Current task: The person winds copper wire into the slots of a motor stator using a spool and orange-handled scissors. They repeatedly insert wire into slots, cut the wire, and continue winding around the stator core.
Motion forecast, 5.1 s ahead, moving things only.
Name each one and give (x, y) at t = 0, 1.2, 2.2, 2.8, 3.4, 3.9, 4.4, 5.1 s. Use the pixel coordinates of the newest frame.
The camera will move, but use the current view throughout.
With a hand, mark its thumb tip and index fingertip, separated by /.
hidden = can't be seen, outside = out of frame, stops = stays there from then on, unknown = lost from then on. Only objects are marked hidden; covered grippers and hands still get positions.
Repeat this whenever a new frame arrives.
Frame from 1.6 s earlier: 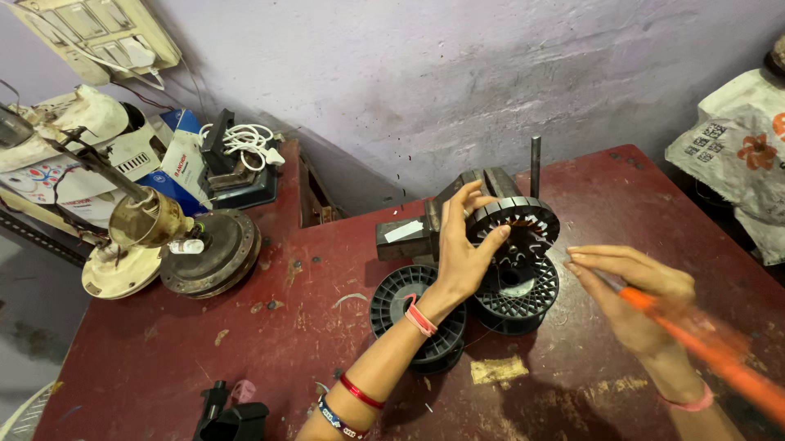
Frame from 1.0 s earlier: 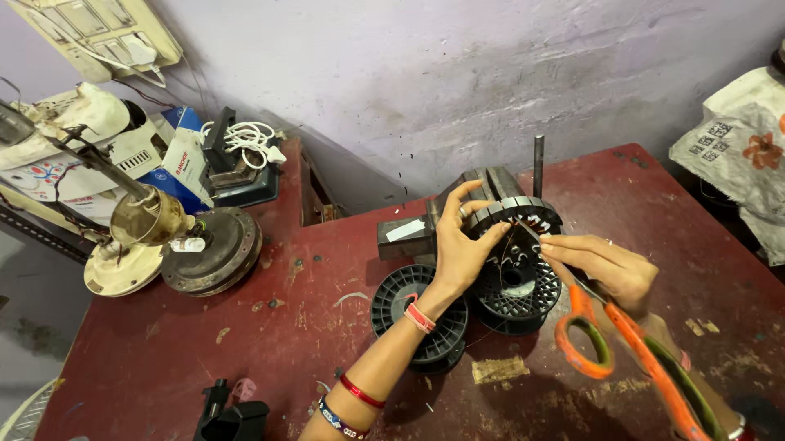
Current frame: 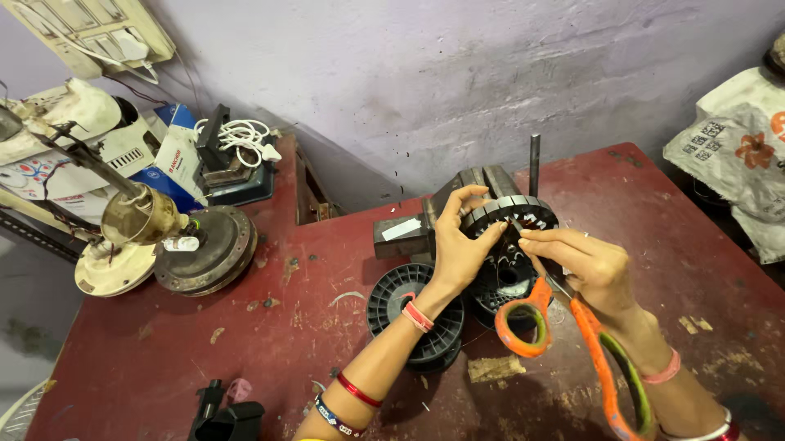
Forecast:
orange-handled scissors: (562, 292) (587, 304) (590, 277) (579, 288) (578, 313) (543, 308) (546, 295) (620, 306)
right hand: (533, 256)/(526, 238) (543, 253)/(544, 238) (544, 242)/(547, 239) (538, 246)/(541, 244) (529, 270)/(533, 265) (514, 264)/(513, 257) (512, 258)/(516, 250) (565, 256)/(569, 250)

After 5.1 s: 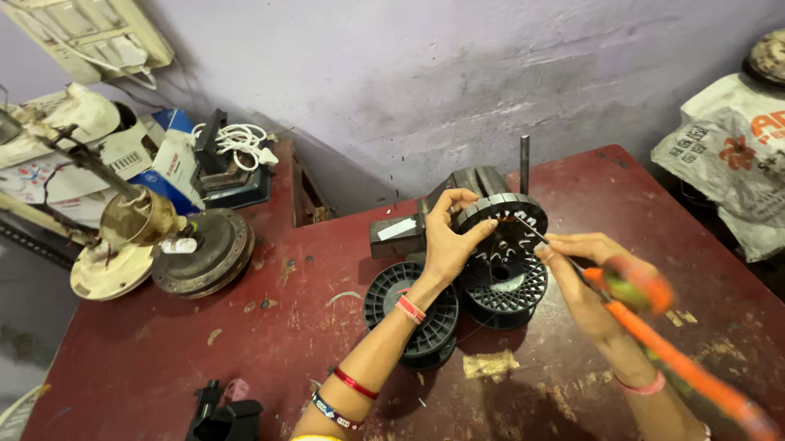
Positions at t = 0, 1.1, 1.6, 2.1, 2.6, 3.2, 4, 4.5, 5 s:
orange-handled scissors: (604, 294) (570, 267) (571, 270) (564, 272) (566, 274) (561, 273) (578, 273) (615, 356) (575, 346)
right hand: (552, 248)/(555, 242) (530, 235)/(532, 231) (529, 237)/(533, 232) (525, 236)/(528, 234) (526, 237)/(528, 234) (523, 235)/(525, 232) (534, 238)/(540, 236) (597, 375)/(585, 333) (598, 342)/(571, 334)

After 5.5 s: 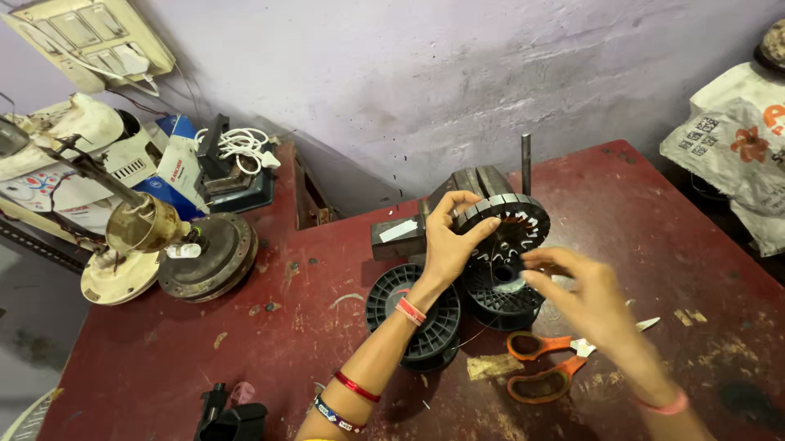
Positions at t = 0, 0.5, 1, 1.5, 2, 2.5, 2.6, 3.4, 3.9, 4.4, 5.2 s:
thin copper wire: (493, 263) (492, 272) (495, 292) (502, 233) (491, 226) (492, 226) (493, 226) (494, 224) (493, 224) (491, 226) (488, 280)
left hand: (494, 221)/(479, 201) (495, 221)/(472, 202) (497, 222)/(468, 205) (478, 225)/(484, 204) (481, 227)/(485, 205) (481, 227)/(487, 205) (481, 228)/(487, 205) (480, 224)/(490, 205) (481, 223)/(490, 207) (480, 222)/(489, 206) (504, 224)/(495, 210)
right hand: (532, 278)/(529, 256) (506, 285)/(499, 267) (505, 299)/(503, 289) (515, 242)/(512, 225) (504, 229)/(500, 219) (510, 228)/(501, 218) (511, 229)/(502, 219) (514, 227)/(502, 217) (515, 228)/(501, 218) (518, 234)/(501, 222) (494, 287)/(487, 274)

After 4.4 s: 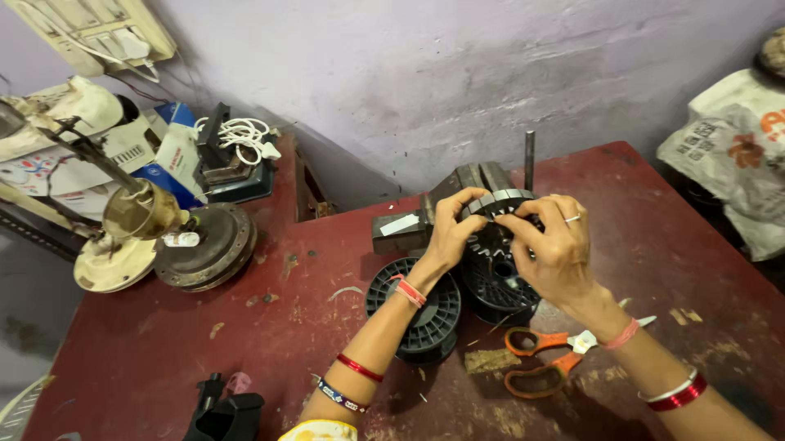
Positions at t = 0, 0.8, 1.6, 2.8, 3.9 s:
thin copper wire: (495, 222) (492, 275) (508, 287) (494, 217) (501, 206)
left hand: (484, 218)/(492, 202) (507, 220)/(498, 206) (481, 207)/(483, 190) (494, 226)/(492, 230) (483, 220)/(483, 196)
right hand: (522, 230)/(505, 219) (497, 284)/(490, 271) (520, 297)/(513, 287) (488, 188)/(492, 179) (493, 180)/(496, 173)

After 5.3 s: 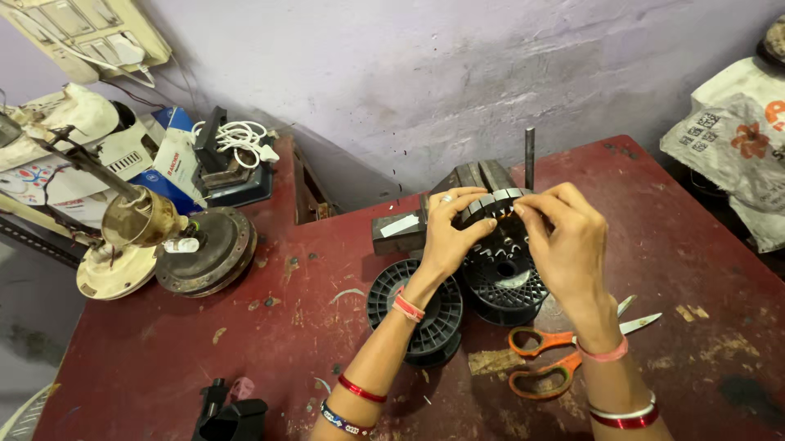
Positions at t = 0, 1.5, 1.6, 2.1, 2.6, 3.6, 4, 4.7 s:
black ribbed wire spool: (415, 311) (415, 311) (415, 311) (410, 314) (408, 289) (406, 317) (419, 315) (433, 322)
thin copper wire: (514, 211) (513, 235) (513, 236) (510, 235) (509, 236) (511, 238) (509, 242) (518, 246)
left hand: (491, 228)/(487, 200) (498, 223)/(482, 199) (483, 216)/(453, 193) (425, 276)/(430, 266) (348, 295)/(351, 309) (388, 275)/(391, 262) (381, 330)/(381, 337) (509, 238)/(508, 226)
right hand: (521, 205)/(521, 200) (520, 234)/(521, 230) (520, 235)/(520, 231) (518, 237)/(518, 234) (517, 239)/(519, 236) (517, 242)/(519, 238) (515, 245)/(517, 242) (530, 254)/(531, 245)

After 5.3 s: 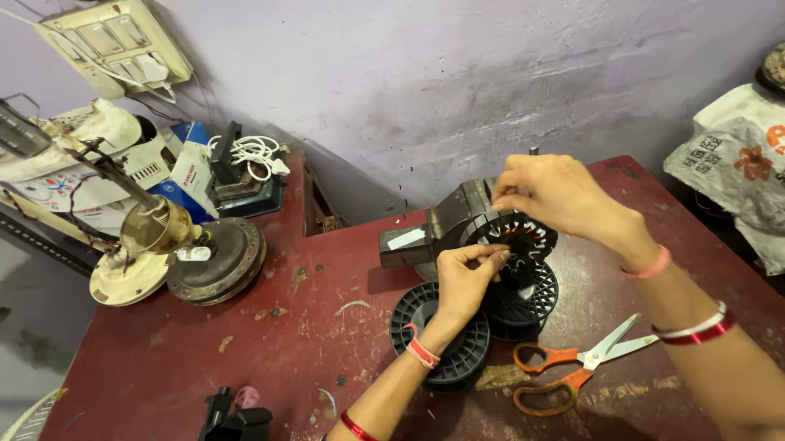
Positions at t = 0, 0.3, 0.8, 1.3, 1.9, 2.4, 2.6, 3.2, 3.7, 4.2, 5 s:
thin copper wire: (503, 235) (498, 235) (494, 223) (497, 209) (511, 203) (515, 223) (518, 234) (513, 251) (514, 260) (526, 258) (490, 223)
left hand: (505, 254)/(508, 248) (504, 253)/(507, 246) (493, 249)/(480, 237) (502, 241)/(475, 189) (496, 246)/(466, 185) (493, 245)/(468, 187) (494, 247)/(470, 190) (492, 244)/(473, 193) (494, 247)/(490, 203) (521, 259)/(512, 251) (503, 245)/(493, 248)
right hand: (499, 204)/(502, 197) (485, 205)/(489, 196) (496, 203)/(498, 194) (501, 202)/(503, 194) (516, 191)/(522, 189) (523, 217)/(527, 212) (526, 231)/(529, 225) (520, 250)/(523, 243) (521, 263)/(522, 255) (533, 260)/(532, 247) (480, 198)/(485, 187)

